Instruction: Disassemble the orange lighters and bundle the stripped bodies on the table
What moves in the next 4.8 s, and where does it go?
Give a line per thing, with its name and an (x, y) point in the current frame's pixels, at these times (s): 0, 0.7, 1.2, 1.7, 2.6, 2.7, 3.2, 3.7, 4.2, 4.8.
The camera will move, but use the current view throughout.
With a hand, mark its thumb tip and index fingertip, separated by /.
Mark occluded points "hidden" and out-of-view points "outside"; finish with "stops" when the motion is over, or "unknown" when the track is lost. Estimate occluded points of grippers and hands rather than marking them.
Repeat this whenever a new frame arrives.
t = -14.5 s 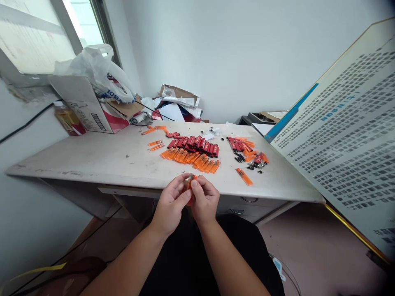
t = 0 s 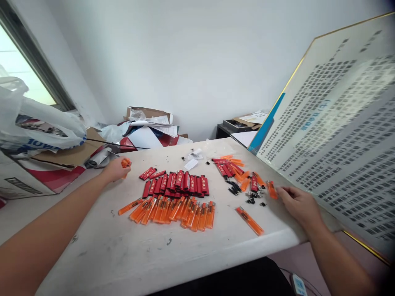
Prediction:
bunch of orange lighters: (126, 163) (170, 186) (164, 182) (167, 185) (166, 184) (166, 184) (165, 184) (163, 183) stops
orange lighter: hidden (184, 191) (192, 175) (193, 166) (200, 169) (201, 170) (206, 170) (203, 171) (204, 172) (182, 184)
left hand: (130, 169)/(130, 165) (182, 175)/(178, 174) (178, 175)/(175, 178) (180, 180)/(176, 181) (178, 179)/(174, 181) (178, 179)/(175, 181) (178, 179)/(174, 181) (177, 178)/(173, 180) (176, 177)/(173, 179) (173, 175)/(170, 178)
right hand: (277, 188)/(277, 192) (185, 187)/(174, 187) (188, 168)/(188, 169) (193, 173)/(191, 166) (201, 158)/(199, 174) (202, 157)/(198, 173) (204, 164)/(206, 174) (203, 159)/(201, 174) (202, 166)/(203, 175) (185, 190)/(183, 188)

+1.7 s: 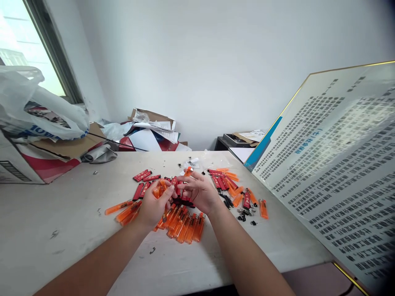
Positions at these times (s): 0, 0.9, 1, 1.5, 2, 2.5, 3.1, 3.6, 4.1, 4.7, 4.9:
bunch of orange lighters: (160, 189) (159, 188) (159, 188) (159, 188) (157, 187) (156, 186) (154, 185) (153, 184) (157, 186) (160, 201) (159, 201)
orange lighter: (188, 173) (195, 177) (196, 178) (200, 179) (198, 180) (198, 181) (175, 190) (181, 206) hidden hidden hidden
left hand: (173, 185)/(170, 186) (172, 185)/(168, 186) (172, 185)/(168, 186) (172, 184)/(168, 186) (171, 183)/(167, 185) (170, 183)/(167, 184) (167, 180)/(164, 182) (166, 178)/(162, 181) (171, 183)/(168, 183) (167, 196)/(180, 185) (170, 195)/(182, 187)
right hand: (187, 180)/(186, 173) (197, 166)/(193, 183) (198, 165)/(193, 181) (200, 173)/(200, 183) (200, 168)/(196, 182) (198, 174)/(197, 184) (177, 197)/(176, 194) (180, 209)/(181, 208) (167, 205)/(176, 211) (177, 185)/(172, 189) (176, 187)/(173, 189)

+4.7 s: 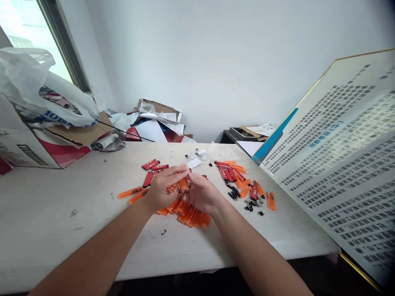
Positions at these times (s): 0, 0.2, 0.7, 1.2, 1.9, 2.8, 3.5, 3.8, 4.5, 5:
bunch of orange lighters: (172, 187) (171, 187) (165, 177) (165, 178) (160, 172) (154, 170) (166, 172) stops
orange lighter: (184, 183) (187, 182) (199, 173) (206, 172) (187, 191) hidden hidden hidden hidden hidden
orange lighter: hidden hidden hidden hidden hidden (168, 182) (185, 175) (186, 176) (203, 172) (206, 171)
left hand: (178, 183)/(192, 173) (181, 182)/(194, 175) (179, 173)/(179, 172) (178, 174)/(178, 174) (172, 168)/(172, 168) (168, 161)/(162, 166) (181, 167)/(178, 171) (184, 169)/(185, 177) (175, 164)/(178, 170) (175, 164)/(176, 170)
right hand: (188, 173)/(183, 177) (187, 175)/(184, 177) (202, 161)/(193, 173) (205, 167)/(203, 173) (184, 192)/(184, 193) (167, 196)/(174, 201) (195, 167)/(192, 171) (186, 178)/(185, 171) (207, 159)/(197, 173) (206, 166)/(204, 176)

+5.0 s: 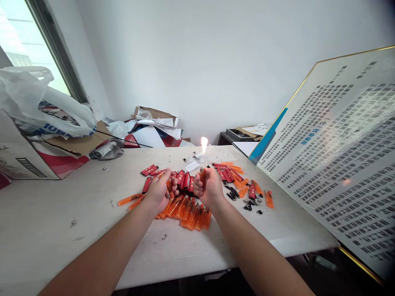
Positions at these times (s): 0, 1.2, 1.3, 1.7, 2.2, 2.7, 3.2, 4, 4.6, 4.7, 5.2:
bunch of orange lighters: (165, 178) (145, 172) (147, 172) (145, 171) (148, 172) (179, 194) (171, 185) (168, 177) (173, 171) (172, 172) (171, 175)
orange lighter: (203, 173) (181, 176) (202, 159) (267, 175) (250, 221) (253, 224) stops
orange lighter: hidden hidden hidden hidden hidden hidden (200, 184) (217, 185) (221, 191) (218, 193) (215, 195)
left hand: (172, 168)/(174, 174) (160, 166)/(156, 170) (160, 167)/(157, 170) (159, 167)/(155, 170) (164, 167)/(159, 171) (181, 175)/(189, 173) (170, 166)/(185, 171) (180, 171)/(183, 173) (181, 178)/(171, 167) (180, 177)/(172, 170) (173, 171)/(166, 181)
right hand: (203, 169)/(201, 178) (186, 177)/(185, 176) (202, 163)/(201, 159) (265, 185)/(264, 175) (258, 225)/(247, 213) (219, 209)/(215, 199) (198, 186)/(199, 181) (214, 180)/(210, 185) (217, 184)/(219, 198) (216, 183)/(218, 197) (214, 180)/(214, 195)

